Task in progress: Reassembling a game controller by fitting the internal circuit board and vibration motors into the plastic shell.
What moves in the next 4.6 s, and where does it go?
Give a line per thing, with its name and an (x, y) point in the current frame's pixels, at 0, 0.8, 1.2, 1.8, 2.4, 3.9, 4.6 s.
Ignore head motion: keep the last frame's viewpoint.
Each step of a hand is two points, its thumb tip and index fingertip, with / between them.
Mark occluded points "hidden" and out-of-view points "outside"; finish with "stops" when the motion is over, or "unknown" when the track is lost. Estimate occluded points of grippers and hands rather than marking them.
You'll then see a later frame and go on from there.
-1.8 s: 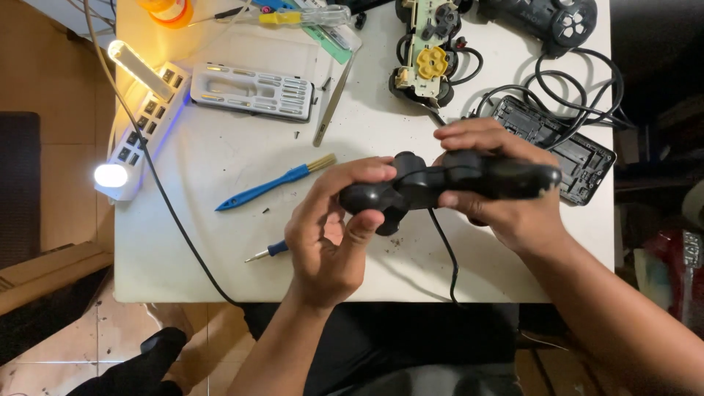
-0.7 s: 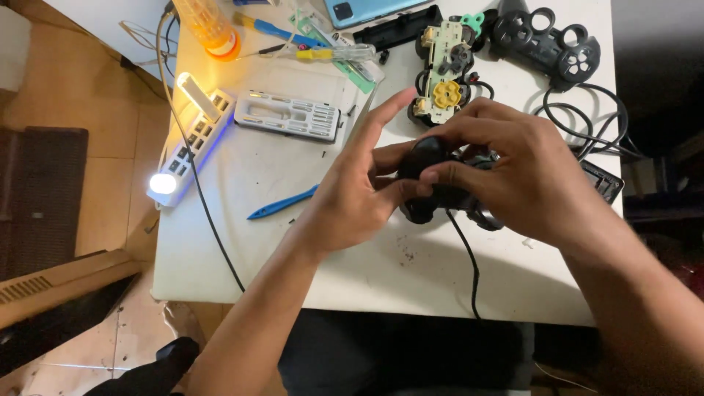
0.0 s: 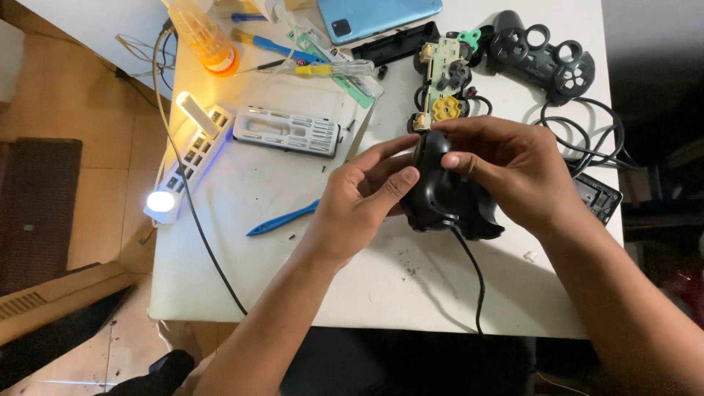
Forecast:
black wired game controller: (451, 192) (435, 192) (437, 197) (438, 200) (439, 203) (430, 201) (426, 207)
left hand: (415, 175)/(419, 138) (404, 187)/(408, 146) (404, 192)/(410, 166) (410, 196)/(408, 178) (417, 202)/(410, 165) (397, 193)/(402, 144) (409, 200)/(392, 133)
right hand: (445, 163)/(437, 127) (474, 164)/(455, 138) (474, 167)/(452, 144) (468, 171)/(448, 147) (472, 173)/(453, 147) (459, 191)/(440, 154) (432, 191)/(424, 149)

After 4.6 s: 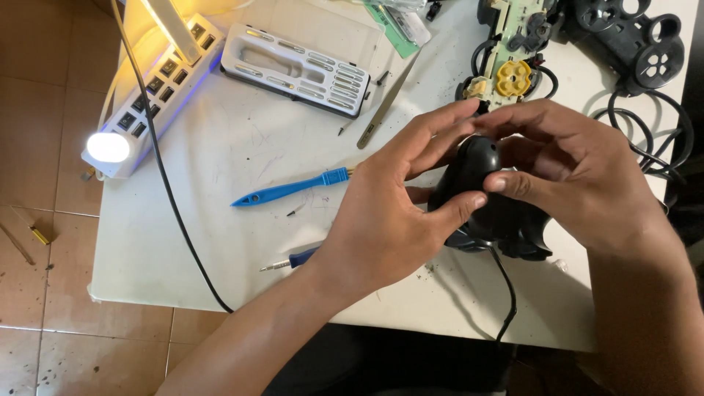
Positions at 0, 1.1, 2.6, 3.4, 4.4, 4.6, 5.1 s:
black wired game controller: (487, 207) (473, 233) (486, 242) stops
left hand: (482, 201)/(476, 103) (480, 206)/(475, 156) (440, 184)/(474, 154) (448, 185)/(479, 155) (455, 190)/(479, 155) stops
right hand: (487, 184)/(485, 128) (490, 180)/(471, 149) (506, 180)/(479, 154) (498, 193)/(485, 168) (495, 197)/(482, 164) (493, 198)/(487, 168) (494, 198)/(476, 181)

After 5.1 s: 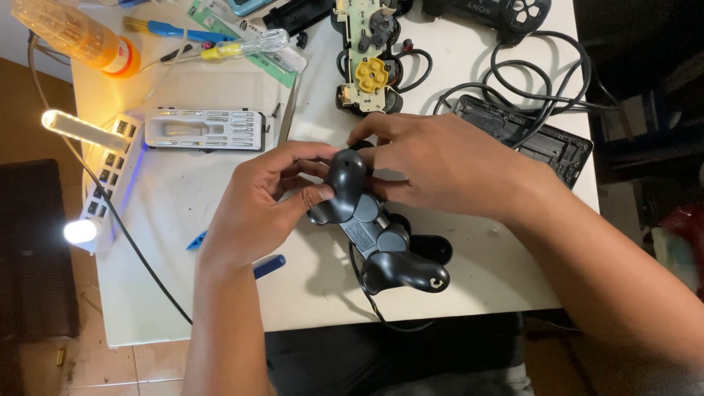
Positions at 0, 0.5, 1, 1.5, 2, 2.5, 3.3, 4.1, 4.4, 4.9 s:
left hand: (331, 190)/(339, 157) (334, 191)/(340, 155) (331, 191)/(339, 157) (335, 193)/(341, 157) (332, 194)/(340, 156) (333, 193)/(341, 156) (334, 193)/(339, 155) (346, 179)/(343, 154) (347, 181)/(344, 161) (346, 191)/(333, 153)
right hand: (373, 186)/(359, 175) (358, 182)/(351, 171) (365, 181)/(364, 172) (368, 183)/(348, 160) (369, 184)/(386, 175) (369, 185)/(377, 167) (365, 183)/(355, 152) (375, 180)/(346, 151) (351, 170)/(343, 157) (371, 180)/(344, 138)

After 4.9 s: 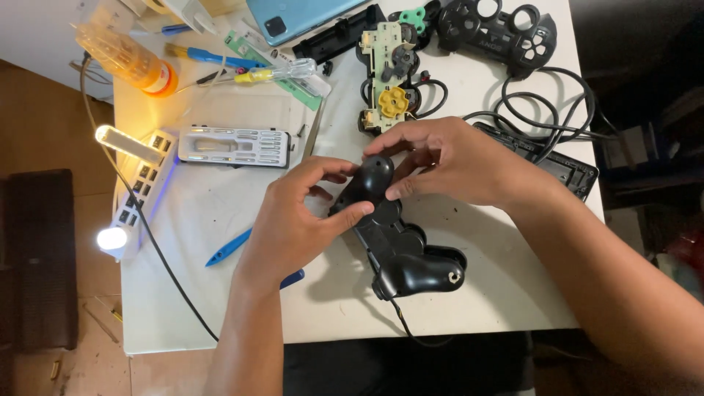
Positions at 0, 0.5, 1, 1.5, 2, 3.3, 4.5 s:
black wired game controller: (394, 233) (397, 244) (394, 249) (391, 239) (381, 194) (389, 193) (400, 214)
left hand: (369, 206)/(357, 171) (365, 209)/(360, 183) (374, 203)/(365, 166) (366, 208)/(373, 171) (335, 186)/(328, 149) (352, 197)/(353, 154) (382, 220)/(375, 180)
right hand: (392, 196)/(367, 157) (398, 199)/(376, 169) (391, 208)/(360, 163) (382, 188)/(365, 164) (422, 197)/(391, 146) (405, 208)/(391, 156) (400, 216)/(396, 186)

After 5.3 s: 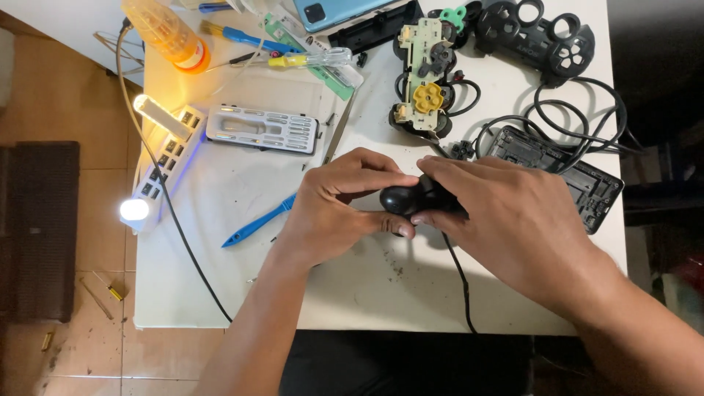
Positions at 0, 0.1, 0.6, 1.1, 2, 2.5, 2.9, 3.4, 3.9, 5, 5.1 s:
black wired game controller: (431, 200) (432, 200) (435, 216) (431, 199) (441, 186) (445, 175) (440, 174) stops
dark blue precision screwdriver: hidden hidden hidden hidden (296, 236) (373, 121) (387, 128) (410, 159) (393, 138) (409, 148) (415, 142)
left hand: (412, 232)/(412, 176) (415, 233)/(415, 178) (420, 232)/(419, 179) (381, 177)/(352, 100) (302, 253)/(299, 226) (400, 137)/(364, 73) (408, 143)/(387, 90) (430, 173)/(419, 171) (409, 146)/(383, 124) (439, 172)/(423, 157) (445, 166)/(437, 142)
right hand: (422, 218)/(427, 164) (432, 207)/(429, 172) (425, 237)/(427, 190) (415, 205)/(434, 189) (426, 188)/(432, 158) (424, 175)/(430, 142) (427, 174)/(435, 145) (436, 172)/(432, 135) (428, 172)/(433, 137) (435, 166)/(437, 136) (439, 162)/(441, 132)

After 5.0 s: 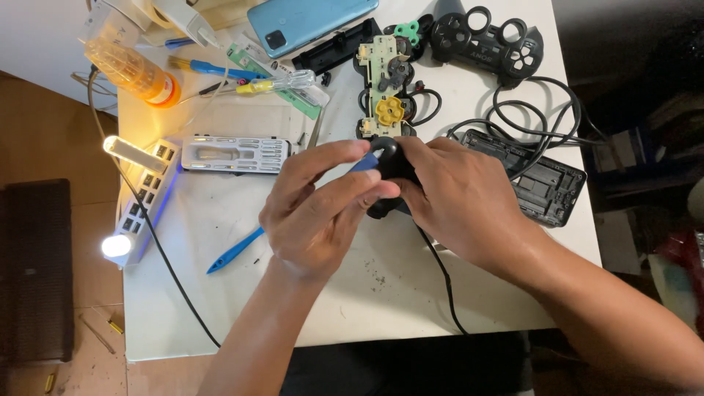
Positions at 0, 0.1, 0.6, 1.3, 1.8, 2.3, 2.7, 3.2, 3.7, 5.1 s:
dark blue precision screwdriver: (364, 165) (369, 159) (368, 162) (368, 169) (368, 174) (374, 184) (366, 167) (353, 182) (375, 156) (373, 164)
left hand: (394, 185)/(371, 175) (399, 179)/(381, 160) (374, 187)/(372, 175) (379, 170)/(378, 162) (383, 179)/(355, 175) (390, 191)/(372, 196) (382, 172)/(367, 186) (365, 189)/(362, 174) (382, 170)/(386, 157) (371, 162)/(390, 140)
right hand: (400, 177)/(400, 147) (403, 172)/(403, 143) (394, 176)/(404, 158) (399, 177)/(404, 157) (401, 177)/(400, 155) (399, 179)/(406, 167) (395, 181)/(402, 160) (388, 186)/(398, 156) (392, 182)/(402, 170) (387, 185)/(395, 161)

